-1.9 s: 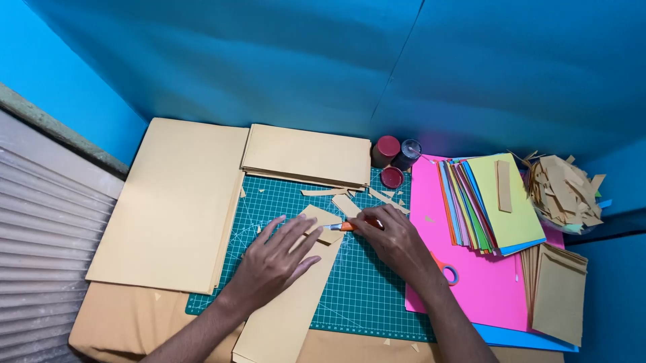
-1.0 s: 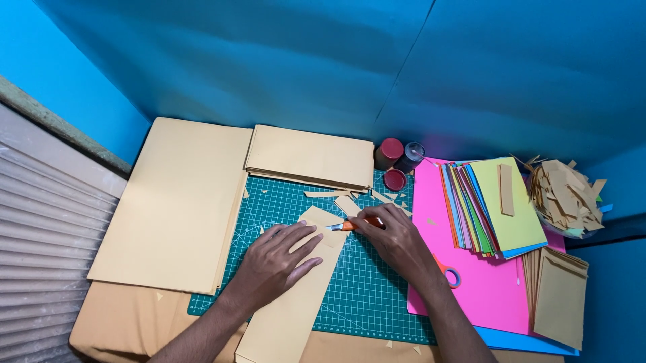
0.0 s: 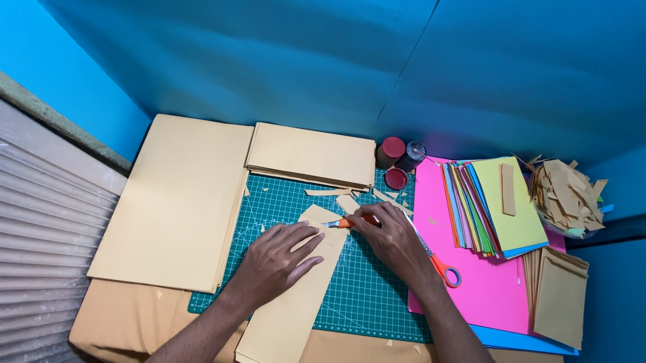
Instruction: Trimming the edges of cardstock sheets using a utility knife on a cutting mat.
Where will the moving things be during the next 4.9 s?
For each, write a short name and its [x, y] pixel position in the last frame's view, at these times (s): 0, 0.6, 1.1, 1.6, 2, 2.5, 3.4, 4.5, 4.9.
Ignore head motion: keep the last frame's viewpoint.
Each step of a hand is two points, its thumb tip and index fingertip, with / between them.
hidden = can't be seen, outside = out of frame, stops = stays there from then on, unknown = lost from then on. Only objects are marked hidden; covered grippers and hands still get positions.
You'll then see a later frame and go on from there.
orange utility knife: [354, 222] [352, 220] [349, 218] [344, 215] [341, 213] [340, 212] [335, 209] [351, 211] [393, 217]
left hand: [317, 263]/[323, 234] [318, 263]/[324, 235] [317, 263]/[323, 235] [319, 263]/[323, 235] [319, 263]/[323, 235] [317, 262]/[322, 234] [317, 262]/[322, 235] [316, 255]/[310, 232] [307, 230]/[295, 192]
right hand: [358, 230]/[347, 214] [355, 228]/[345, 213] [353, 226]/[341, 211] [350, 221]/[336, 208] [346, 218]/[334, 206] [347, 216]/[334, 204] [339, 217]/[327, 203] [358, 221]/[353, 200] [407, 228]/[399, 214]

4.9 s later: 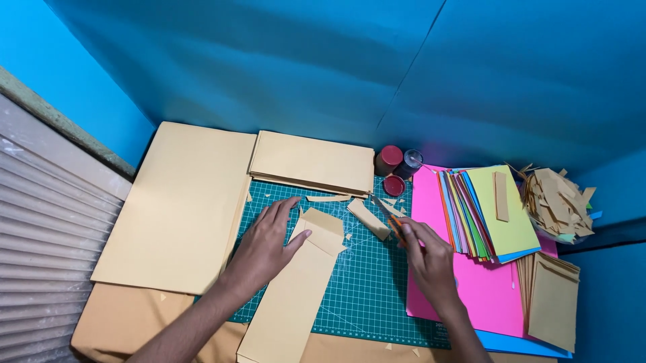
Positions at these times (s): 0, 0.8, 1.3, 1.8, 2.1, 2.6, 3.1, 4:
orange utility knife: [392, 222] [437, 213] [437, 212] [435, 212] [435, 213] [439, 218] [447, 204] [435, 222]
left hand: [308, 234]/[297, 197] [305, 217]/[305, 207] [303, 218]/[304, 214] [305, 220]/[308, 217] [305, 219]/[307, 211] [306, 220]/[306, 199] [291, 213]/[302, 192] [320, 241]/[313, 201]
right hand: [405, 232]/[397, 219] [439, 227]/[435, 215] [440, 223]/[440, 213] [439, 224]/[438, 214] [439, 227]/[437, 216] [437, 234]/[439, 211] [445, 224]/[454, 202] [325, 248]/[330, 228]

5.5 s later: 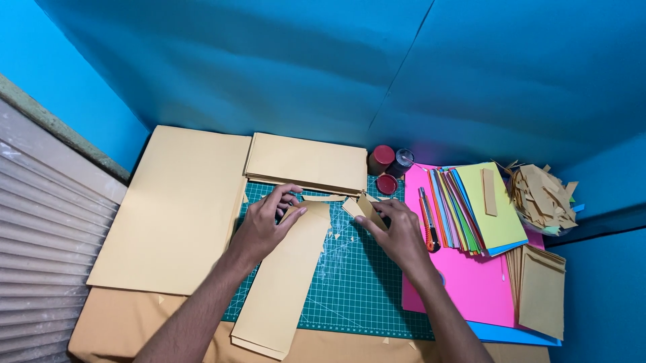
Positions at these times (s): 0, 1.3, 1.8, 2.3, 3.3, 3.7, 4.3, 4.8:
tan cardstock envelope with flaps: [283, 277] [215, 302] [249, 281] [296, 274] [295, 201] [299, 221] [289, 237] [289, 230]
small tan cardstock offcut: [370, 212] [443, 156] [485, 164] hidden hidden hidden hidden hidden
short tan cardstock strip: [355, 211] [439, 157] [481, 164] hidden hidden hidden hidden hidden
left hand: [302, 211]/[300, 191] [217, 244]/[207, 218] [261, 220]/[253, 199] [299, 207]/[292, 190] [272, 179]/[238, 159] [318, 219]/[305, 222] [348, 260]/[348, 236] [328, 239]/[329, 221]
right hand: [360, 220]/[371, 205] [434, 154]/[449, 149] [483, 164]/[498, 160] [340, 220]/[346, 199] [337, 231]/[340, 205] [344, 229]/[341, 211] [342, 227]/[340, 213] [373, 203]/[374, 194]

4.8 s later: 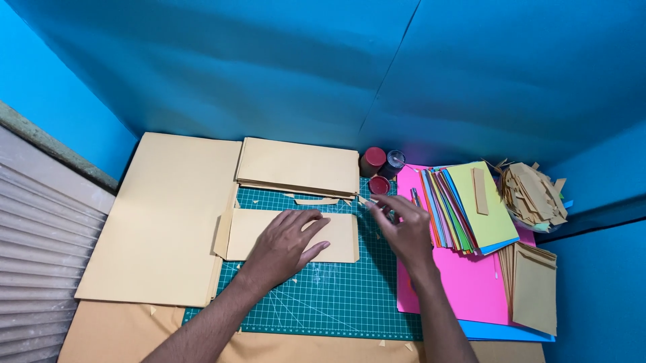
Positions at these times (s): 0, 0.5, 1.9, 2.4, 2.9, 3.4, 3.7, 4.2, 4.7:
tan cardstock envelope with flaps: [286, 236] [281, 233] [280, 233] [279, 233] [273, 236] stops
pink cotton swab: [412, 168] [410, 166] [404, 172] [361, 210] [361, 216] stops
left hand: [325, 244]/[325, 226] [318, 238]/[321, 222] [330, 252]/[330, 220] [334, 253]/[334, 221] [334, 254]/[339, 232] [330, 256]/[346, 242] stops
right hand: [369, 206]/[370, 197] [412, 168]/[410, 166] [420, 172]/[421, 171] [376, 205]/[374, 200] [374, 209]/[372, 204] [372, 210]/[372, 205] [369, 212]/[370, 207] stops

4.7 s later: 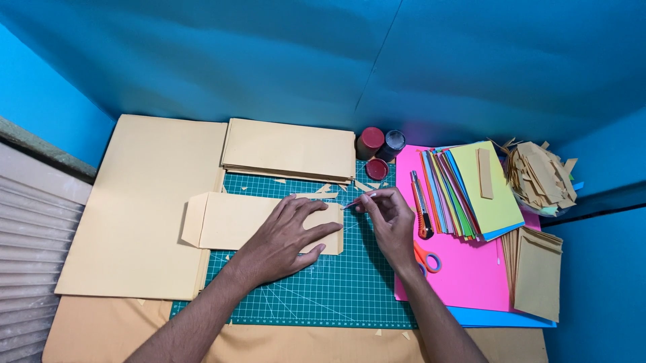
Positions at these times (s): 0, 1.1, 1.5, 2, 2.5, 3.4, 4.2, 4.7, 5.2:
pink cotton swab: [354, 204] [352, 208] [351, 210] [352, 211] [349, 215] [350, 217] [351, 218] [348, 221] [349, 225]
left hand: [324, 245]/[342, 228] [324, 245]/[341, 236] [325, 245]/[341, 237] [326, 245]/[338, 238] [324, 244]/[335, 242] [326, 246]/[315, 235] stops
right hand: [364, 198]/[364, 193] [360, 200]/[361, 195] [358, 202]/[359, 198] [359, 200]/[360, 196] [354, 206]/[355, 200] [355, 208]/[350, 198] [356, 211]/[349, 200] [352, 214]/[345, 204] [350, 219]/[342, 210]

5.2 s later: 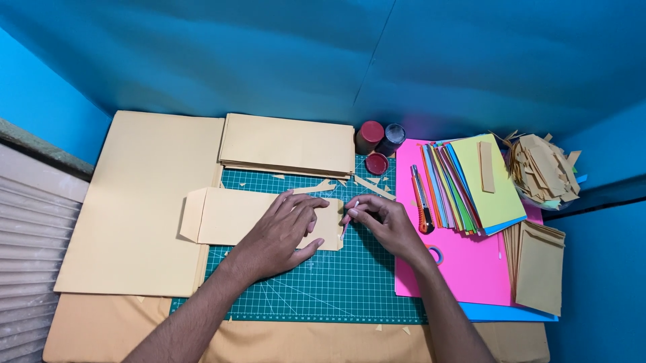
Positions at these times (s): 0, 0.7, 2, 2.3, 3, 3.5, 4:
pink cotton swab: [348, 221] [346, 225] [346, 226] [348, 210] [355, 201] [365, 189] [417, 131]
left hand: [325, 242]/[312, 234] [326, 241]/[313, 234] [325, 241]/[312, 234] [324, 242]/[312, 234] [324, 242]/[312, 234] [325, 241]/[312, 234] [323, 241]/[325, 221]
right hand: [350, 214]/[342, 205] [346, 215]/[339, 209] [346, 216]/[339, 209] [354, 201]/[349, 193] [361, 194]/[356, 186] [377, 183]/[374, 175] [421, 131]/[420, 127]

